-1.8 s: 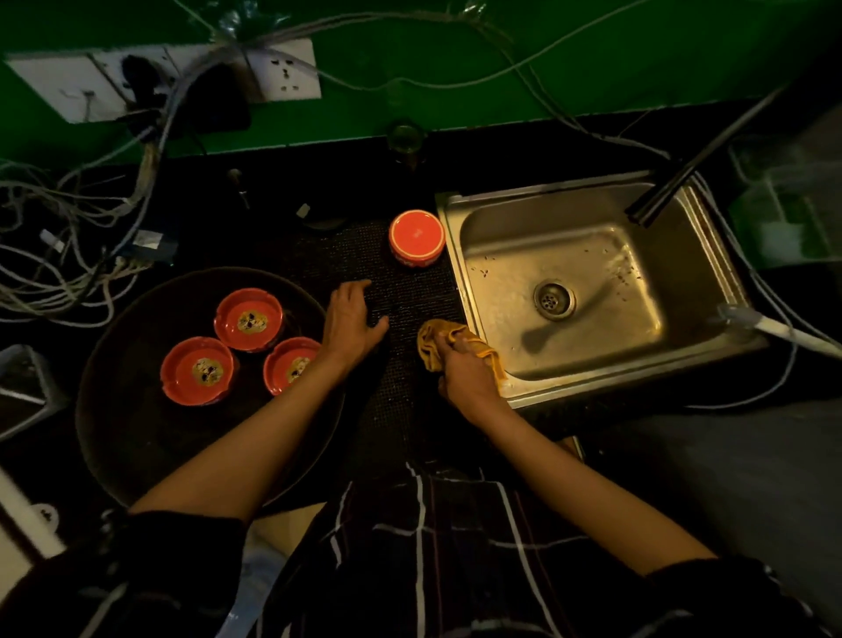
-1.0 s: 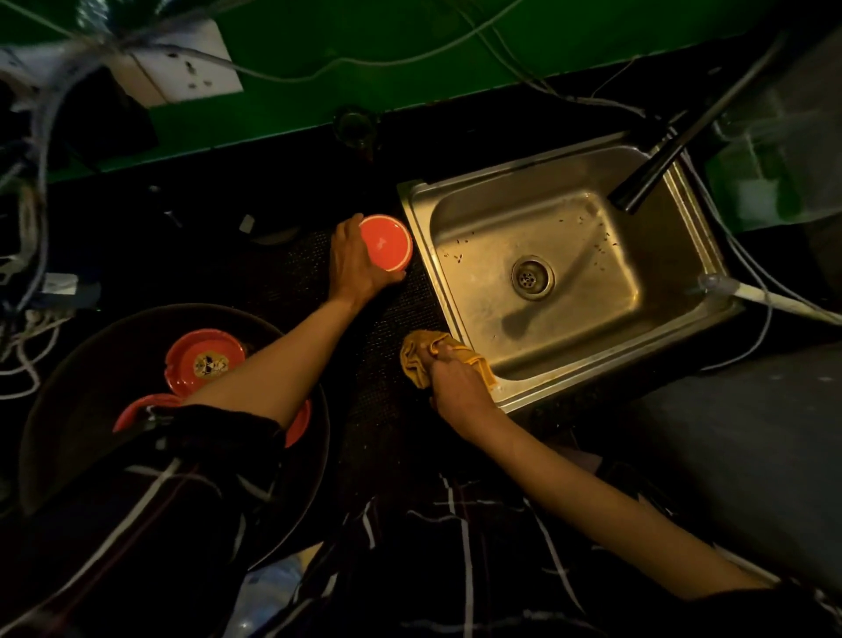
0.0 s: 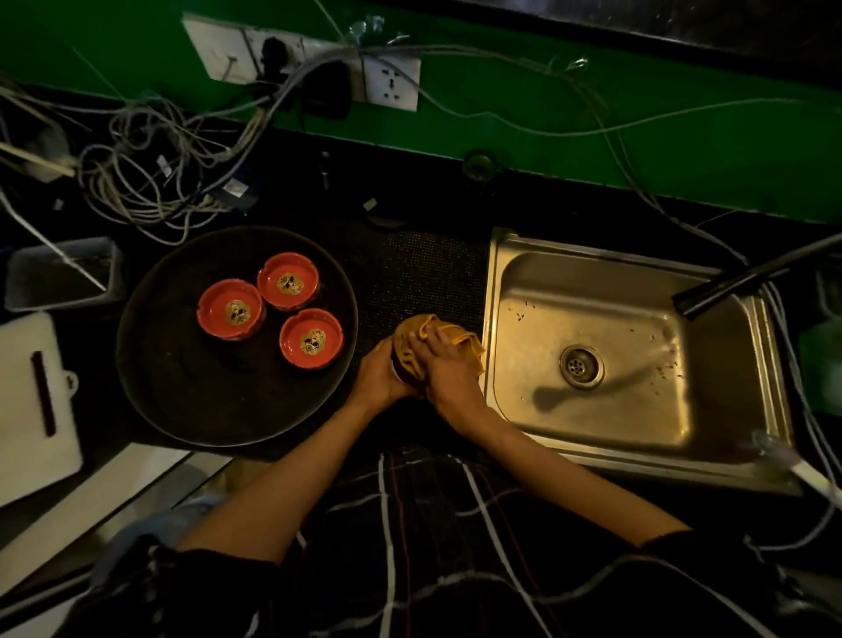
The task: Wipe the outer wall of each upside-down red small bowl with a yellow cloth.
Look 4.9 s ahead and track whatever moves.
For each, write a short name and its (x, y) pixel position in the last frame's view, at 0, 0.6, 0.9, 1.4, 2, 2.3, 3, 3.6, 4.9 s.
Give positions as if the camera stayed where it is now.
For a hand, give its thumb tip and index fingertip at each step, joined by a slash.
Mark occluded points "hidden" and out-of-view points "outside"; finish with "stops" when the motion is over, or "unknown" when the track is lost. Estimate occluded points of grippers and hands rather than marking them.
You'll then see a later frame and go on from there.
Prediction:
yellow cloth: (432, 345) (449, 363) (420, 333) (433, 359) (440, 317) (425, 340) (442, 348) (425, 334) (440, 342)
right hand: (421, 380)/(410, 333) (460, 389)/(437, 367) (431, 360)/(424, 321) (427, 400)/(409, 378) (454, 343)/(442, 309) (418, 386)/(408, 344) (463, 366)/(445, 354) (420, 386)/(409, 349) (454, 378)/(442, 341)

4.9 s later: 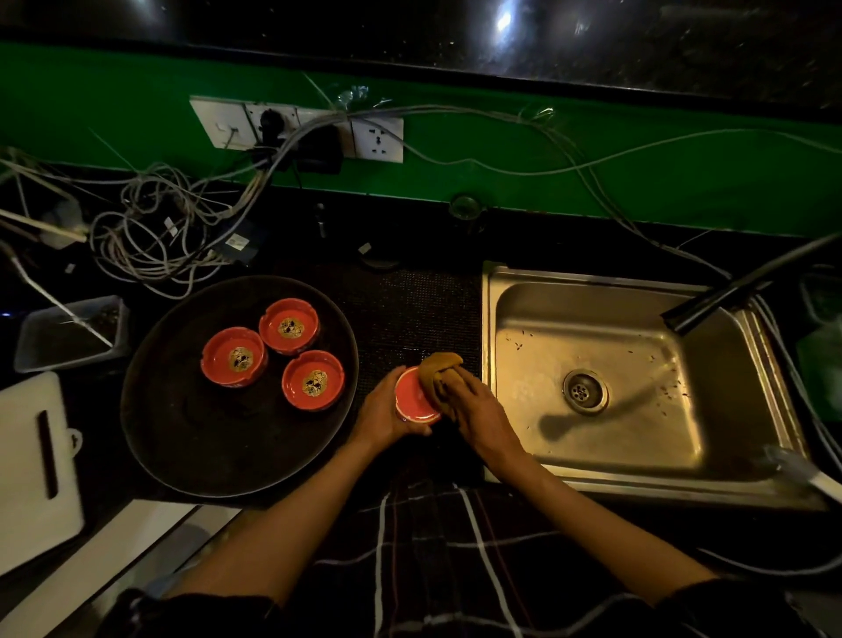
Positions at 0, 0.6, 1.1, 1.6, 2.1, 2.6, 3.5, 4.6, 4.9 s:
small red bowl: (417, 396) (427, 393) (412, 391) (414, 386) (416, 381) (418, 375) (403, 370) (404, 389) (406, 388)
yellow cloth: (439, 375) (456, 371) (459, 372) (419, 356) (414, 374) (422, 388) (429, 383) (439, 381) (431, 372)
left hand: (434, 434)/(402, 370) (428, 430)/(422, 359) (426, 429)/(392, 361) (436, 412)/(417, 375) (414, 424)/(397, 361) (427, 409)/(396, 358) (418, 414)/(385, 347) (423, 421)/(386, 356) (408, 408)/(393, 341)
right hand: (456, 410)/(442, 374) (465, 419)/(455, 375) (468, 418)/(458, 373) (427, 401)/(420, 357) (402, 423)/(400, 384) (429, 429)/(415, 408) (408, 420)/(408, 373) (421, 417)/(419, 381) (411, 416)/(401, 387)

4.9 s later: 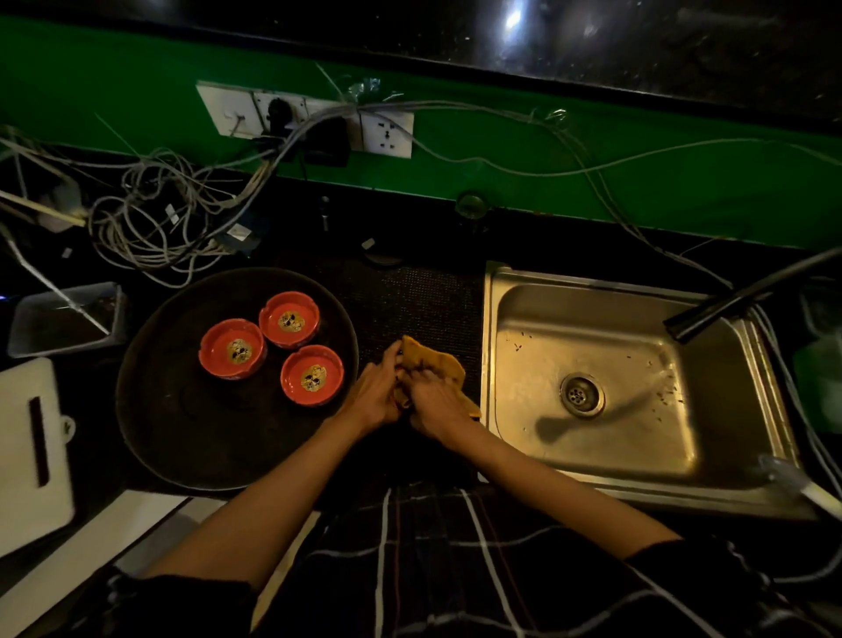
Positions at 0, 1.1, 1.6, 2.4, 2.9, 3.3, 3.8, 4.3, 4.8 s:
small red bowl: (407, 386) (414, 385) (409, 366) (420, 371) (403, 395) (338, 412) (237, 418) (234, 407) (231, 408)
yellow cloth: (433, 371) (439, 377) (448, 375) (434, 416) (450, 360) (430, 372) (426, 373) (423, 407) (413, 423)
left hand: (408, 406)/(396, 338) (442, 419)/(395, 352) (408, 402)/(392, 349) (427, 407)/(404, 345) (412, 435)/(386, 362) (357, 450)/(309, 386) (266, 446)/(202, 403) (266, 434)/(199, 392) (386, 411)/(375, 385)
right hand: (411, 414)/(402, 384) (452, 397)/(444, 378) (407, 404)/(407, 366) (437, 398)/(427, 405) (473, 370)/(459, 346) (425, 412)/(430, 371) (432, 377)/(435, 371) (413, 391)/(438, 389) (410, 413)/(431, 415)

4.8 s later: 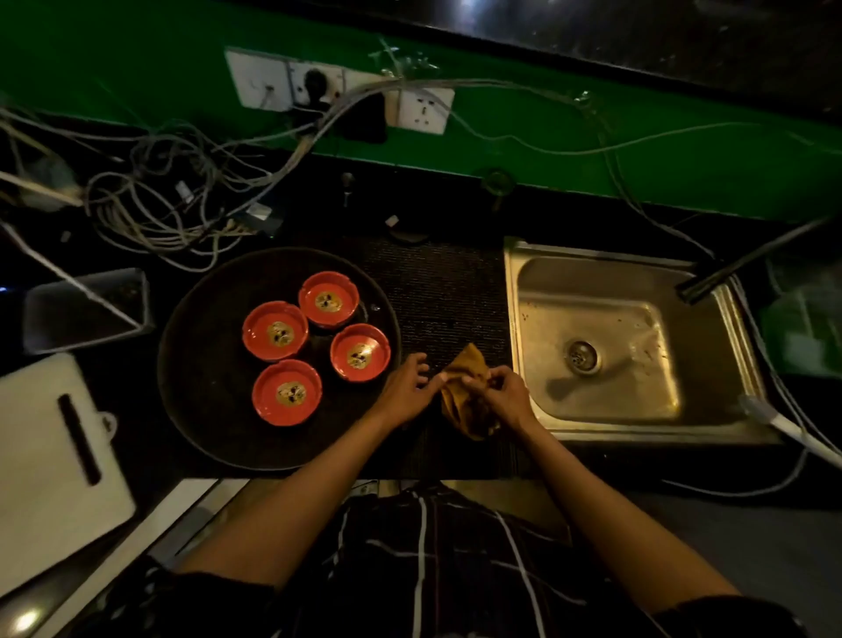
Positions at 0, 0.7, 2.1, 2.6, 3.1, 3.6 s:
yellow cloth: (467, 391) (459, 406) (450, 385) (456, 390) (462, 391) (454, 415)
left hand: (446, 382)/(425, 358) (450, 375)/(444, 368) (483, 352)/(456, 353) (473, 369)/(472, 371) (450, 386)/(452, 357) (425, 438)/(424, 410)
right hand: (464, 382)/(480, 383) (472, 417)/(490, 400) (468, 374)/(457, 356) (488, 392)/(487, 382) (496, 392)/(515, 391) (507, 399)/(510, 402)

